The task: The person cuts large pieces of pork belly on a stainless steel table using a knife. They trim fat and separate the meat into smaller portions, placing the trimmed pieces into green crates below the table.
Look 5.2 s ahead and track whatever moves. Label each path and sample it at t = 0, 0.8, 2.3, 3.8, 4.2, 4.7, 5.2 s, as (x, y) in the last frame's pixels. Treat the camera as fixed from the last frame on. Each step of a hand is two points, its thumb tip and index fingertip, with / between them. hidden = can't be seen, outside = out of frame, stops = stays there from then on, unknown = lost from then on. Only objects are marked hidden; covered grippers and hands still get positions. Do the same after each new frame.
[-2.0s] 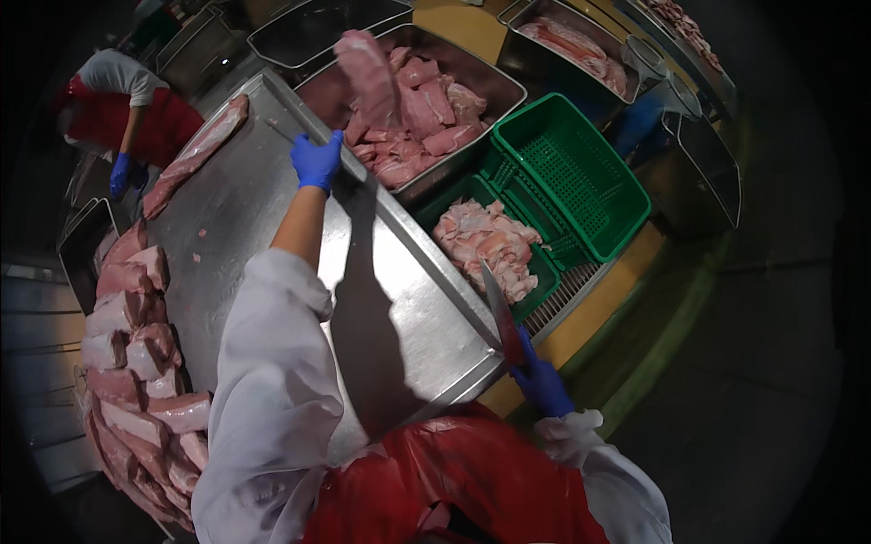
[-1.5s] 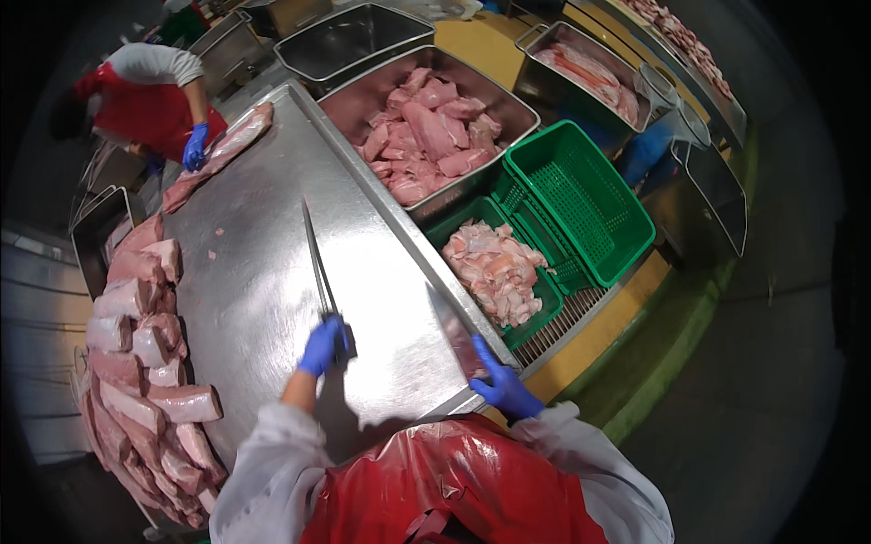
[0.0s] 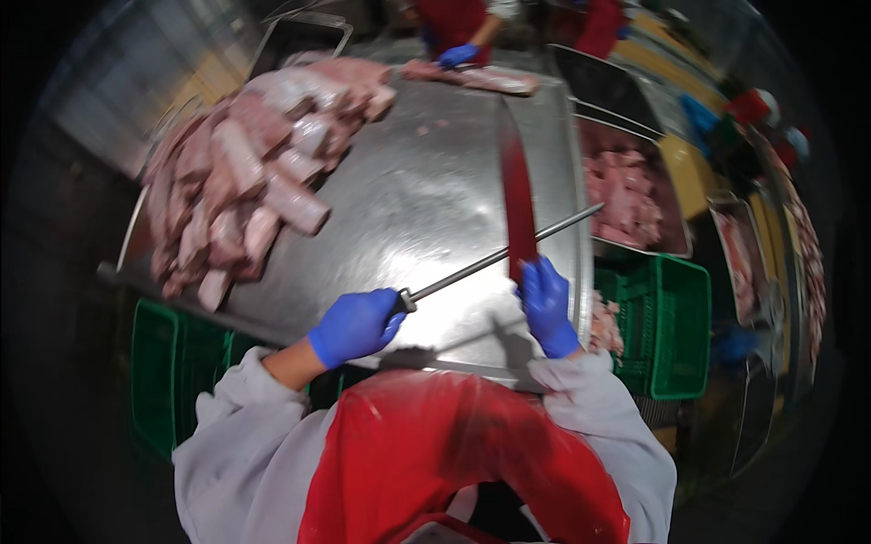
large black-handled butcher knife: (519, 218) (542, 316) (460, 287) (460, 255) (438, 213) (417, 252) (397, 301)
black-handled honing steel: (470, 269) (472, 229) (537, 226) stops
long pork loin: hidden hidden (208, 218) (373, 256) (379, 252) (381, 253) (361, 235)
left hand: (395, 315)/(392, 305) (452, 257)/(448, 258) (272, 241)/(273, 226) (397, 202)/(381, 183) (410, 198)/(405, 168) (412, 198)/(405, 169) (382, 163)/(363, 148)
right hand: (524, 274)/(520, 277) (546, 347)/(545, 355) (461, 309)/(462, 326) (453, 261)/(451, 267) (435, 217)/(449, 196) (415, 222)/(433, 200) (400, 328)/(411, 298)

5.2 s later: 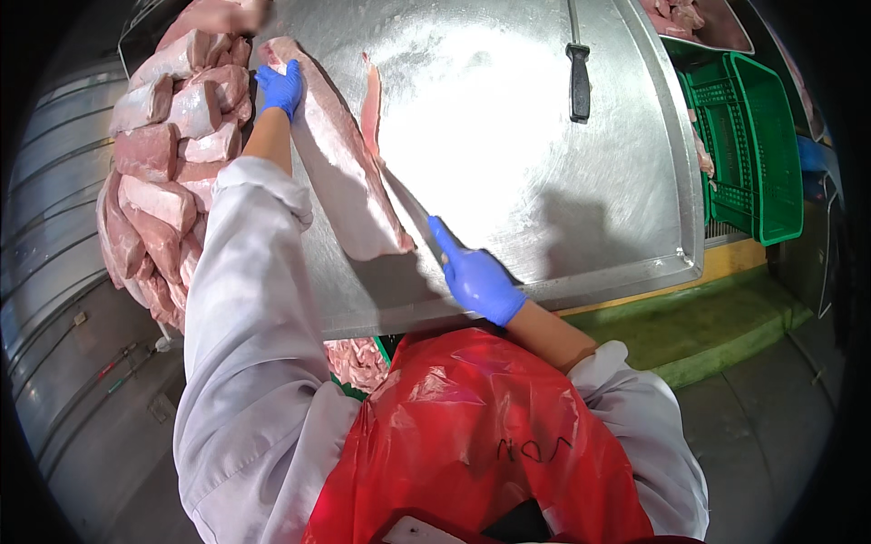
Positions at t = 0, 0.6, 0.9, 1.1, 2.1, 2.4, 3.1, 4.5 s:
large black-handled butcher knife: (425, 228) (380, 147) (432, 281) (422, 335) (629, 226) (569, 179) (644, 280) (574, 144)
long pork loin: (338, 152) (338, 157) (343, 163) (334, 147) (300, 174) (300, 174) (366, 155) (456, 204)
thin pink pork trimming: (370, 109) (370, 109) (370, 109) (370, 109) (365, 260) (335, 347) hidden hidden
left hand: (300, 63)/(269, 65) (357, 182)/(320, 151) (355, 172)/(318, 145) (338, 158)/(306, 132) (378, 271)/(374, 248) (336, 336)/(319, 321) (400, 166)/(368, 109) (485, 116)/(467, 119)
right hand: (446, 261)/(439, 214) (383, 159)/(375, 119) (436, 282)/(427, 240) (457, 351)/(439, 309) (641, 269)/(642, 208) (592, 218)/(579, 154) (632, 326)/(662, 278) (579, 174)/(591, 115)

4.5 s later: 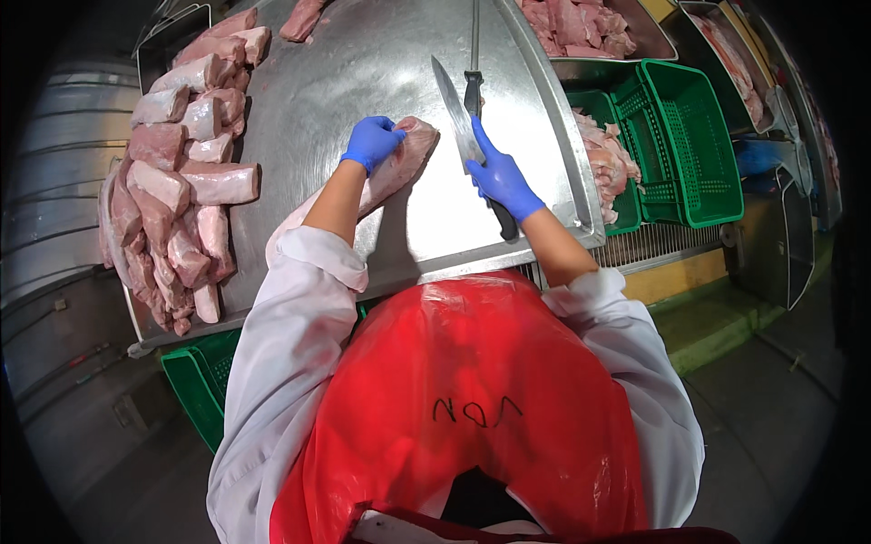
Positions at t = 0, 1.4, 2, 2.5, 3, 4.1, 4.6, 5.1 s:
large black-handled butcher knife: (467, 143) (435, 124) (423, 138) (442, 193) (406, 190) (337, 211) (327, 274) (299, 253)
long pork loin: (370, 184) (371, 188) (372, 182) (364, 187) (361, 183) (343, 188) (317, 220) hidden
long strip of pork fat: hidden hidden hidden (391, 128) (394, 125) (301, 206) (248, 262) hidden
left hand: (404, 131)/(394, 136) (398, 142)/(392, 149) (409, 130)/(404, 138) (388, 115)/(388, 121) (392, 105)/(391, 111) (319, 115)/(324, 130) (204, 156)/(213, 168) unknown
right hand: (471, 164)/(481, 120) (438, 145)/(441, 100) (430, 163)/(428, 124) (443, 201)/(430, 159) (407, 202)/(407, 162) (336, 227)/(339, 185) (330, 276)/(321, 237) (300, 263)/(296, 238)

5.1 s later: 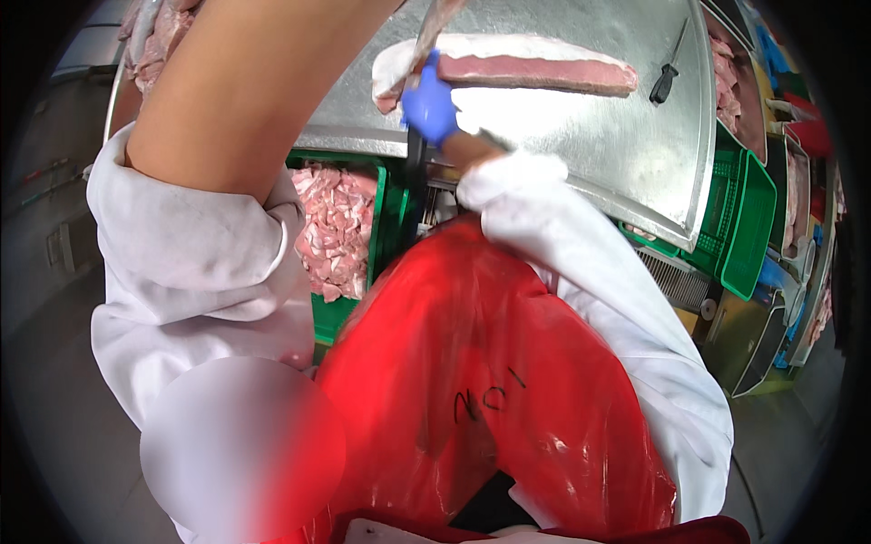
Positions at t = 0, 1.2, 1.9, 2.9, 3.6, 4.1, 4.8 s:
large black-handled butcher knife: (412, 92) (651, 216) (597, 121) (710, 242) (630, 85) (625, 75) (631, 162)
long strip of pork fat: hidden (518, 63) (526, 138) hidden hidden hidden hidden
right hand: (409, 102)/(416, 74) (668, 253)/(662, 219) (607, 142)/(600, 117) (694, 260)/(714, 245) (622, 93)/(643, 77) (611, 84)/(636, 77) (618, 174)/(645, 146)

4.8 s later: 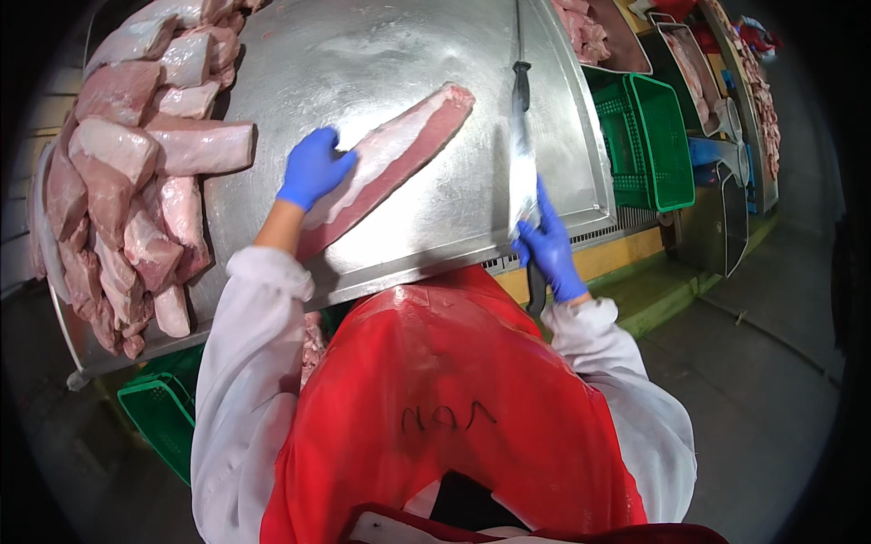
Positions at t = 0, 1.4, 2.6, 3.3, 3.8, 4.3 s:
large black-handled butcher knife: (524, 204) (439, 119) (387, 193) (349, 226) (315, 238) (298, 267)
long pork loin: (378, 166) (402, 138) (380, 175) (373, 197) (360, 244) (341, 326)
long strip of pork fat: hidden (437, 80) (392, 114) (353, 167) (307, 246) (250, 385)
left hand: (360, 158)/(341, 146) (443, 70)/(435, 73) (446, 39)/(431, 47) (440, 24)/(431, 41) unknown
right hand: (516, 225)/(532, 178) (438, 126)/(437, 98) (397, 213)/(393, 167) (358, 247)/(352, 197) (319, 247)/(312, 203) (301, 271)/(288, 237)

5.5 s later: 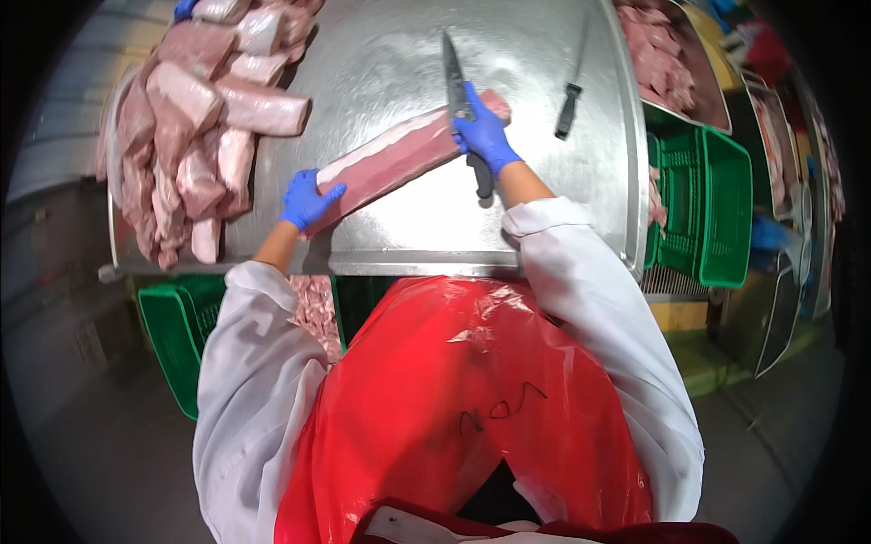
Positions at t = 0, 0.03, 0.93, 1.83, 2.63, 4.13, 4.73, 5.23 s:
large black-handled butcher knife: (460, 109) (463, 107) (484, 122) (452, 122) (462, 181) (388, 258) (449, 168) (504, 113)
long pork loin: (397, 156) (402, 156) (427, 174) (438, 159) (438, 165) (400, 189) (400, 189) (464, 196)
strip of pork fat and meat: hidden hidden hidden (435, 116) (436, 105) (212, 258) (272, 330) hidden
left hand: (351, 164)/(325, 147) (351, 180)/(324, 164) (332, 168)/(317, 157) (434, 109)/(433, 113) (449, 86)/(444, 92) (158, 257)/(165, 254) (239, 317)/(229, 303) (444, 194)/(438, 186)
right hand: (453, 120)/(466, 84) (459, 120)/(470, 84) (489, 143)/(492, 108) (466, 140)/(465, 103) (457, 180)/(459, 139) (405, 275)/(390, 236) (452, 191)/(455, 147) (509, 136)/(511, 95)

